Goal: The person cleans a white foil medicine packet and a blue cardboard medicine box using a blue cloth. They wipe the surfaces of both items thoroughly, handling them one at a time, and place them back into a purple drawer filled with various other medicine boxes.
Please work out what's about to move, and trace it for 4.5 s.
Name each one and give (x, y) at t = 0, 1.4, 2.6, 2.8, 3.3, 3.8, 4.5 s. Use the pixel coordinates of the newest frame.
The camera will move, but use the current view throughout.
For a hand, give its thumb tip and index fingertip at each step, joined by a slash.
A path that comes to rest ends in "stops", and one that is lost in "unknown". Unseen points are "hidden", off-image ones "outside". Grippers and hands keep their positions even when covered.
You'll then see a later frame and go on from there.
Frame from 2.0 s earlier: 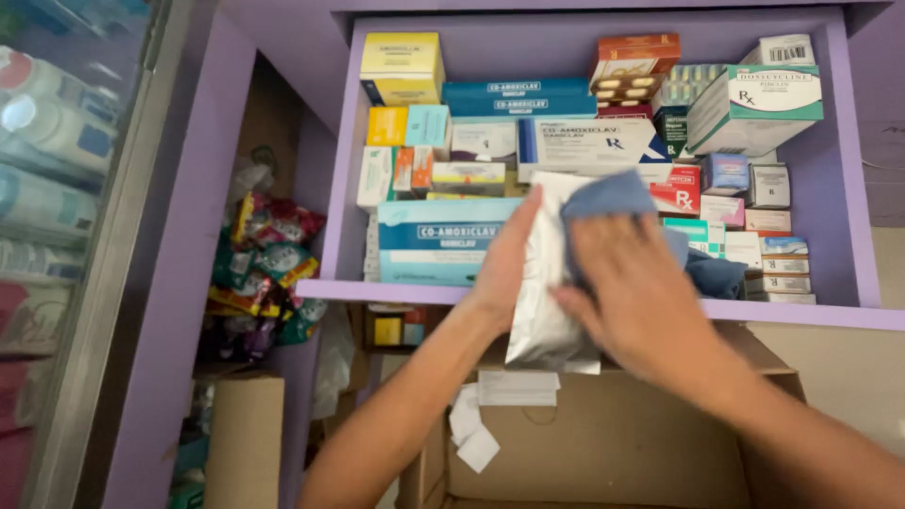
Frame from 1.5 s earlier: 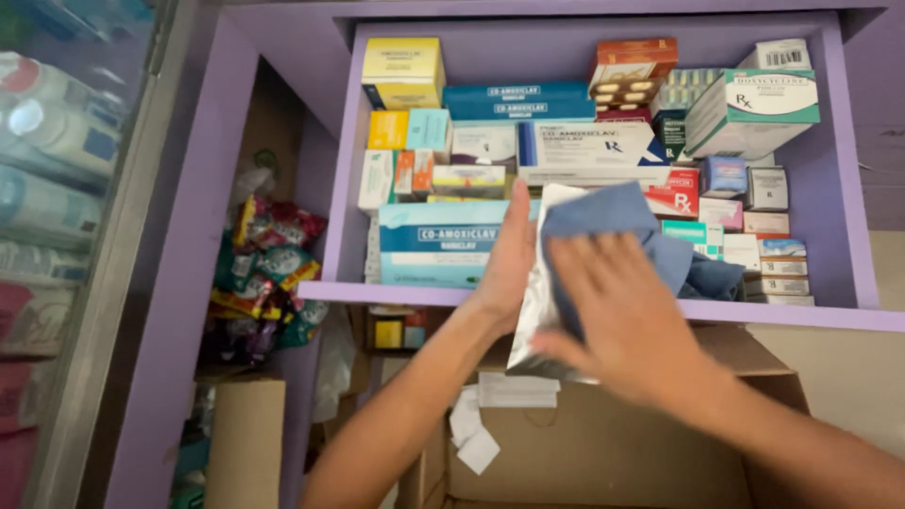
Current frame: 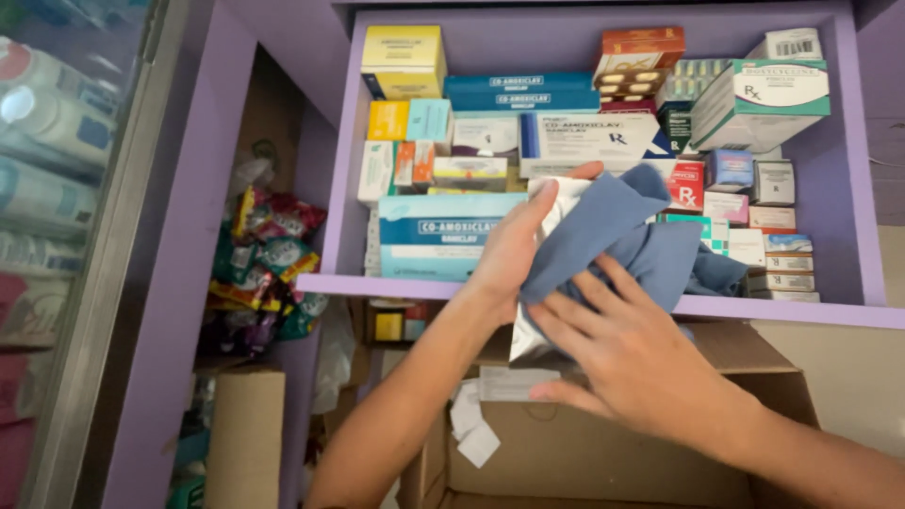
white foil medicine packet: (554, 269) (558, 278) (573, 270) (565, 277) (570, 259) (572, 298) (587, 261)
blue cloth: (629, 247) (634, 242) (685, 265) (660, 266) (638, 267) (650, 268) (643, 287)
left hand: (549, 181)/(598, 171) (548, 186)/(612, 193) (541, 176)/(598, 175) (546, 183)/(596, 187) (555, 180)/(599, 192) (569, 186)/(603, 197) (584, 197)/(608, 205)
right hand: (535, 390)/(540, 300) (553, 318)/(588, 219) (626, 278)/(631, 243) (588, 308)/(566, 266) (571, 379)/(551, 320) (578, 317)/(571, 276) (600, 424)/(585, 337)

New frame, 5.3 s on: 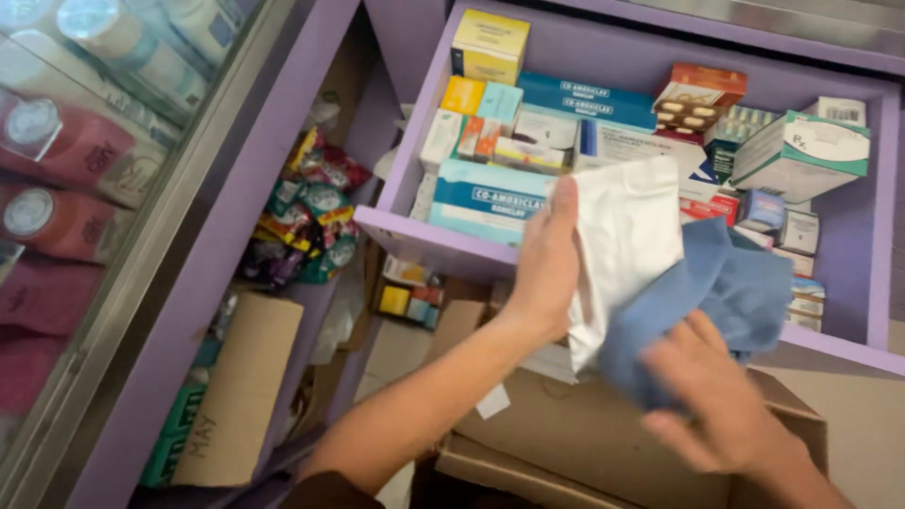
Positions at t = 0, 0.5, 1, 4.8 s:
white foil medicine packet: (625, 254) (664, 215) (747, 212) hidden
blue cloth: (693, 304) (671, 290) stops
blue Co-Amoxiclav box: (492, 206) (492, 206) (507, 208) (633, 248)
left hand: (564, 184)/(606, 189) (549, 143)/(592, 141) (586, 244)/(603, 207) (618, 224)/(629, 196)
right hand: (648, 411)/(647, 354) (707, 370)/(714, 312) (791, 283)/(784, 272) unknown

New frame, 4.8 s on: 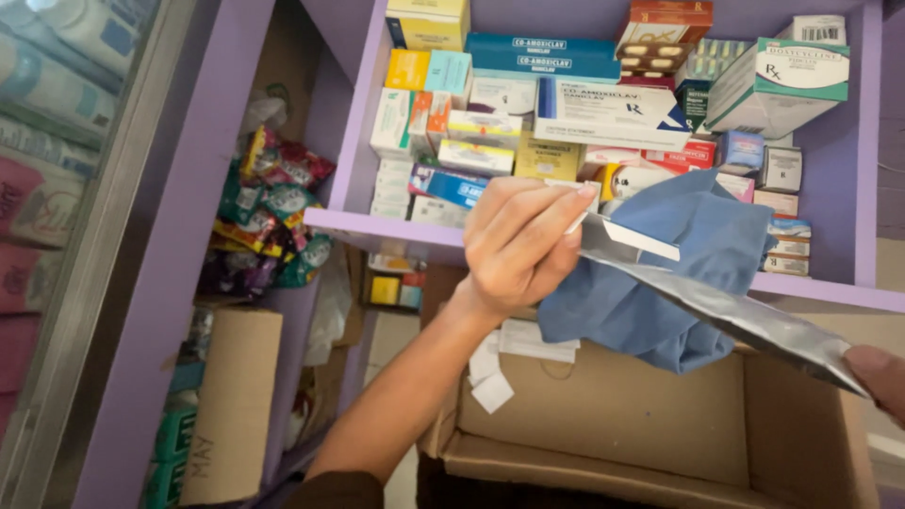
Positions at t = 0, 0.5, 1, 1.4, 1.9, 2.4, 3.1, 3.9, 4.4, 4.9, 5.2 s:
white foil medicine packet: hidden hidden (666, 287) (628, 275) (612, 253) (622, 205) hidden hidden hidden hidden hidden
blue Co-Amoxiclav box: (601, 238) (601, 233) (611, 243) (612, 246) (610, 236) (636, 193) (621, 104) (610, 102) (608, 106) stops
left hand: (577, 220)/(584, 189) (577, 216)/(584, 189) (574, 237)/(584, 212) (595, 244)/(603, 217) (560, 224)/(570, 189) (551, 192)/(541, 141) (583, 60)/(559, 34) (576, 73)/(555, 19) (554, 76)/(559, 43) (547, 73)/(554, 53) (557, 77)/(561, 58)

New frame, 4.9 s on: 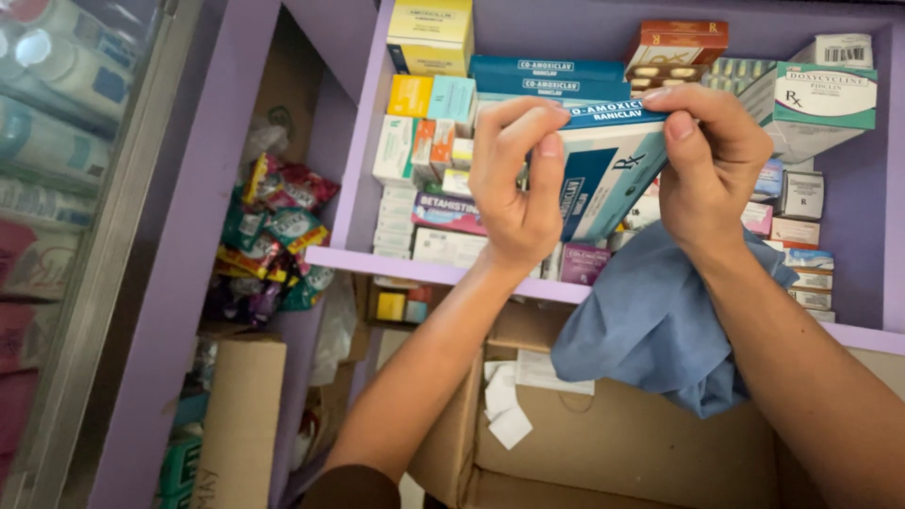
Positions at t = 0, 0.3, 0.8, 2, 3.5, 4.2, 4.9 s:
blue Co-Amoxiclav box: (608, 165) (611, 165) (614, 165) outside (550, 17) (554, 40) (549, 57)
left hand: (549, 133)/(556, 114) (560, 137)/(564, 119) (577, 140)/(591, 109) outside (449, 35)/outside (510, 66)/(521, 9) (525, 109)/(523, 57)
right hand: (676, 122)/(659, 112) (685, 114)/(665, 110) (673, 131)/(666, 116) outside (600, 22)/outside (589, 41)/outside (576, 97)/(579, 59)

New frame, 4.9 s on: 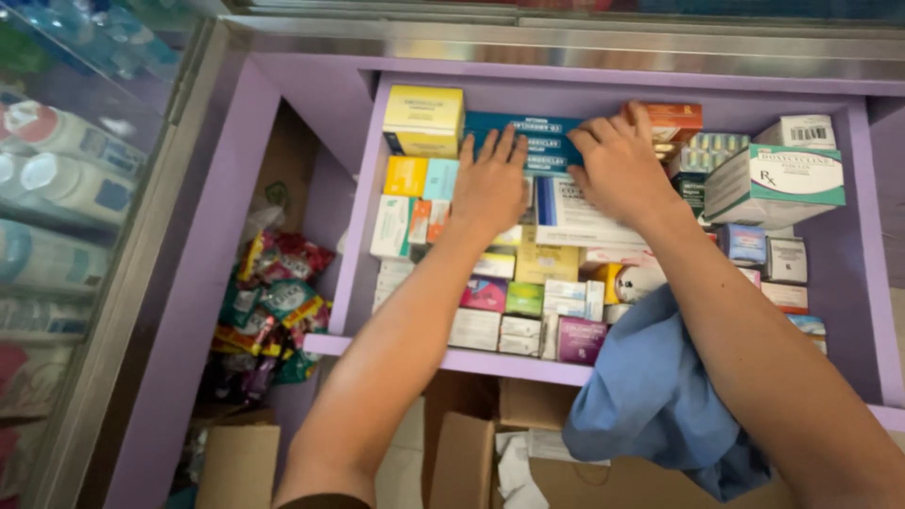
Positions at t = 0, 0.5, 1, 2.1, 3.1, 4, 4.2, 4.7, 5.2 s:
blue Co-Amoxiclav box: (540, 163) (539, 165) (536, 163) (554, 135) (662, 297) (637, 298) (627, 298) (654, 304) (723, 293)
blue Co-Amoxiclav box: (542, 144) (538, 145) (537, 146) (557, 108) (678, 239) (631, 363) (624, 366) (641, 344) (661, 321)
left hand: (522, 182)/(518, 135) (506, 173)/(519, 144) (507, 174)/(516, 135) (524, 159)/(531, 102) (590, 228)/(593, 189) (795, 474)/(823, 462) (821, 489)/(840, 461) (616, 347)/(620, 255) (641, 325)/(647, 205)
right hand: (571, 172)/(572, 137) (580, 172)/(569, 136) (583, 171)/(579, 131) (589, 171)/(584, 102) (692, 250)/(714, 180) (697, 251)/(706, 224) (680, 261)/(691, 231) (684, 258)/(711, 219) (797, 230)/(759, 204)

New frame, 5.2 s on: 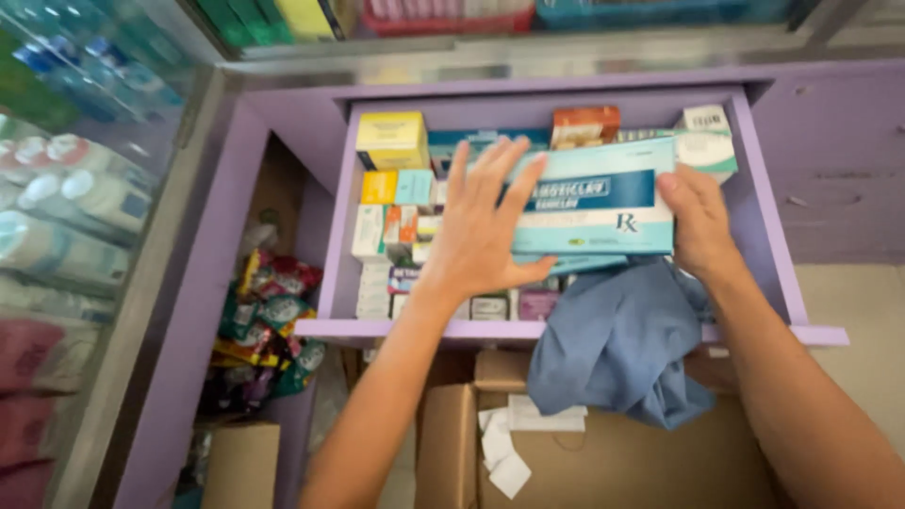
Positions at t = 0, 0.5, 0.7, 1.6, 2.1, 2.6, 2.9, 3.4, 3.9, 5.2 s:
blue Co-Amoxiclav box: (587, 201) (571, 140) (568, 182) (495, 145) (483, 156) (477, 148) (477, 150) (491, 149) (491, 149) (503, 143)
left hand: (554, 253)/(527, 145) (545, 197)/(475, 109) (579, 247)/(498, 143) (545, 193)/(499, 109) (536, 206)/(522, 121) (534, 201)/(525, 118) (534, 203)/(522, 118) (541, 203)/(542, 125) (540, 201)/(546, 130) (545, 209)/(539, 128)
right hand: (676, 172)/(651, 159) (636, 88)/(624, 68) (605, 108)/(582, 101) (577, 155)/(576, 131) (549, 184)/(556, 142) (548, 183)/(554, 145) (553, 184)/(556, 150) (558, 178)/(570, 139) (562, 177)/(570, 139) (576, 180)/(568, 146)

